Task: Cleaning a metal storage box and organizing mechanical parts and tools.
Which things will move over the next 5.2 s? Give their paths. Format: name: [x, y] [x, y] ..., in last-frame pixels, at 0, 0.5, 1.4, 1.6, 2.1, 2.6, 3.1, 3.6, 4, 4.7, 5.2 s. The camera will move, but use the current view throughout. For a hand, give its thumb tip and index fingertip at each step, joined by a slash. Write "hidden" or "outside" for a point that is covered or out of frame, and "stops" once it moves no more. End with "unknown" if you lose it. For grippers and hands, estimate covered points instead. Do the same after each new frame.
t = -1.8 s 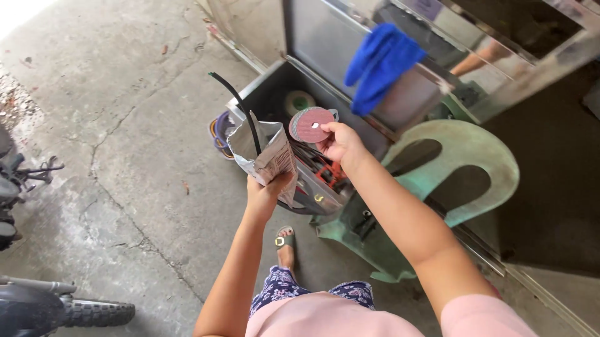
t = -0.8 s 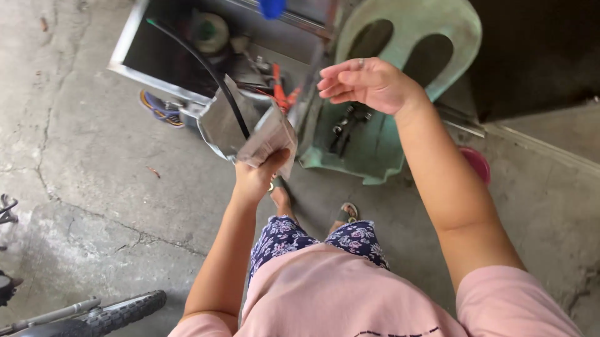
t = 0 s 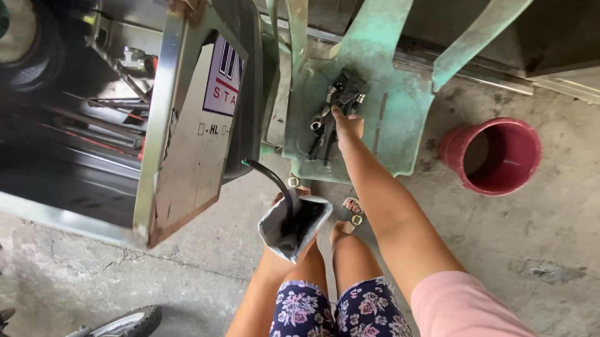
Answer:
white plastic pouch with black cable: [294, 227] [300, 211] [300, 207] [297, 207] [292, 209] [299, 222] [214, 287] outside outside [31, 312] [239, 230]
bunch of black tools and metal fittings: [334, 114] [348, 117] [351, 112] [345, 108] [349, 129] [336, 142] [336, 205] outside [112, 149] outside outside
left hand: [317, 228]/[306, 198] [321, 216]/[306, 182] [319, 210]/[309, 182] [319, 211]/[306, 183] [314, 216]/[302, 187] [315, 234]/[302, 200] [258, 313]/[234, 273] outside outside outside/[71, 317] [271, 250]/[262, 232]
right hand: [332, 109]/[344, 119] [339, 110]/[354, 114] [344, 105]/[360, 106] [341, 111]/[356, 104] [337, 128]/[345, 122] [325, 142]/[336, 135] [321, 229]/[305, 185] [13, 229]/[2, 194] [119, 186]/[96, 149] [218, 255]/[204, 229] [327, 167]/[321, 156]

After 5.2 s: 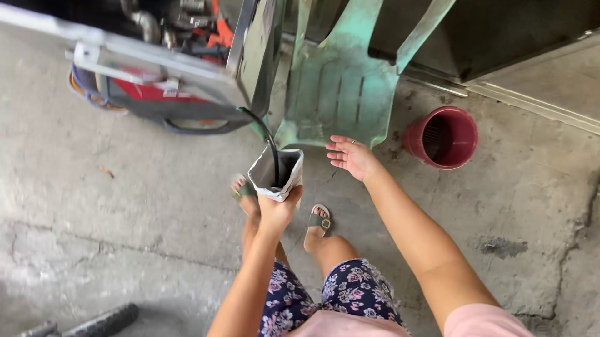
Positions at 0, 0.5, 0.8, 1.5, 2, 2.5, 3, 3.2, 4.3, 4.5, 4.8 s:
white plastic pouch with black cable: [277, 173] [272, 173] [294, 164] [291, 164] [303, 176] [313, 157] [328, 154] [298, 211] [203, 4] [237, 29] [211, 28]
small thin metal rod: hidden hidden hidden hidden [329, 166] [403, 146] hidden hidden hidden hidden hidden
left hand: [302, 191]/[295, 175] [289, 177]/[282, 174] [299, 169]/[289, 159] [292, 175]/[288, 162] [301, 186]/[296, 169] [313, 185]/[303, 151] [349, 213]/[328, 145] [308, 264]/[307, 194] [198, 14]/outside [224, 31]/[223, 20] [197, 21]/[186, 25]
right hand: [338, 143]/[332, 137] [331, 152]/[330, 150] [344, 154]/[346, 147] [344, 139]/[343, 132] [325, 161]/[327, 159] [400, 148]/[438, 137] [473, 261]/[540, 256] [401, 313]/[404, 195] outside unknown

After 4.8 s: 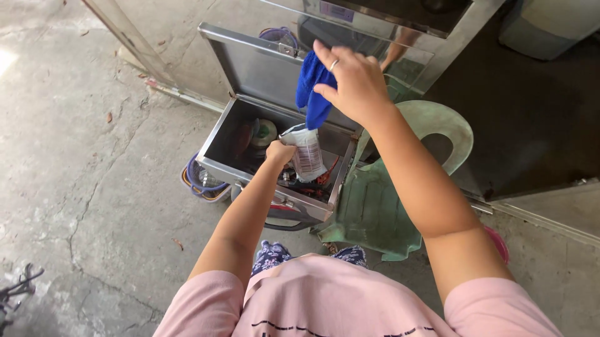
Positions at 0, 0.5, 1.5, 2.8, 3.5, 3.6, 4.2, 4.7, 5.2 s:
white plastic pouch with black cable: [305, 153] [306, 156] [341, 139] [342, 131] stops
blue cloth: [316, 88] [393, 45] [430, 152] [289, 83] [426, 155] [458, 172] [394, 220] [263, 101] [280, 158]
left hand: [298, 148]/[289, 149] [263, 119]/[255, 107] [335, 130]/[337, 129] [241, 43]/[241, 14] [383, 163]/[403, 147] [377, 154]/[402, 142] [315, 109]/[323, 105] [237, 56]/[242, 47] [244, 37]/[240, 15]
right hand: [319, 83]/[320, 41] [444, 30]/[455, 21] [473, 156]/[475, 150] [319, 89]/[310, 79] [426, 151]/[452, 139] [445, 156]/[476, 157] [404, 225]/[401, 203] [265, 116]/[261, 95] [288, 178]/[278, 166]

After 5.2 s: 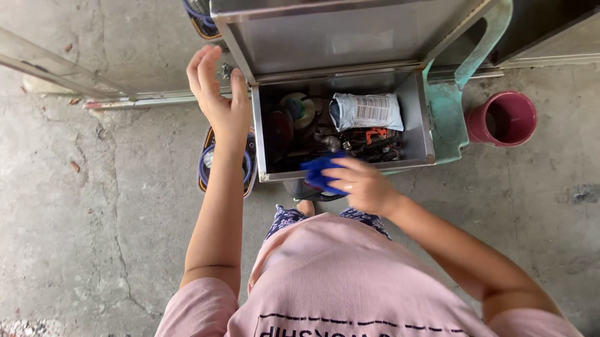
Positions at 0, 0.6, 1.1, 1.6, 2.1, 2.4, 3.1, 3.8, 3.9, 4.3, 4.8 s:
blue cloth: [325, 172] [535, 33] [483, 35] [457, 125] [440, 142] [440, 142] [435, 147] [359, 152] [364, 145] [336, 97] [345, 142]
hinged metal box lid: [342, 36] [355, 36] [342, 56] [344, 110] [345, 115] [342, 118] [339, 127] stops
left hand: [235, 71]/[219, 49] [206, 7]/[237, 6] [212, 51]/[226, 56] [248, 152]/[239, 121] [265, 155]/[256, 136] [265, 154]/[255, 136] [266, 156]/[257, 135] [255, 132]/[235, 110] [247, 134]/[228, 114] [219, 145]/[217, 128] [263, 118]/[249, 91]
right hand: [349, 187]/[332, 182] [591, 13]/outside [497, 32]/[509, 15] [458, 124]/[467, 118] [440, 150]/[448, 141] [437, 141]/[450, 138] [434, 152]/[446, 143] [348, 167]/[345, 136] [355, 155]/[355, 127] [301, 93]/[316, 56] [317, 154]/[320, 118]

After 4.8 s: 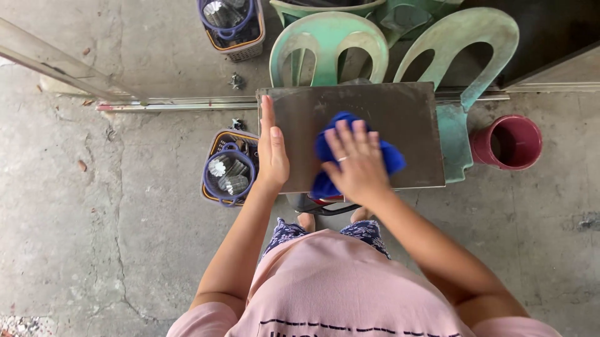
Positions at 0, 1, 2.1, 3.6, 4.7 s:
blue cloth: [354, 156] [305, 160] [304, 151] [316, 137] [270, 114]
left hand: [273, 129]/[260, 99] [253, 143]/[243, 118] [260, 157]/[232, 125] [262, 160]/[246, 121] [296, 109]/[286, 89]
right hand: [325, 166]/[330, 130] [278, 191]/[272, 152] [286, 178]/[274, 152] [288, 152]/[287, 128] [356, 157]/[361, 127]

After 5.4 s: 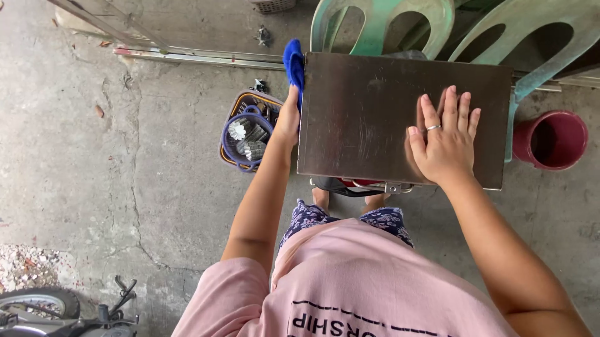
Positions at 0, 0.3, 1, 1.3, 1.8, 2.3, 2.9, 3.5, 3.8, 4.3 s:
blue cloth: [294, 70] [291, 144] [359, 131] [366, 106] [353, 59] [497, 73] [468, 172] [386, 123] [465, 118] [455, 124]
left hand: [295, 92]/[319, 96] [293, 140]/[310, 136] [366, 154]/[367, 111] [303, 119]/[291, 86] [361, 155]/[341, 104] [371, 152]/[354, 102] [381, 149]/[374, 106] [349, 79]/[356, 56] [366, 63]/[367, 41] [385, 61]/[396, 44]
right hand: [412, 130]/[425, 96] [413, 133]/[428, 98] [417, 129]/[435, 104] [332, 106]/[348, 67] [338, 50]/[343, 67] [483, 58]/[467, 75] [487, 165]/[471, 156] [348, 133]/[361, 102] [463, 112]/[498, 99] [478, 134]/[472, 110]

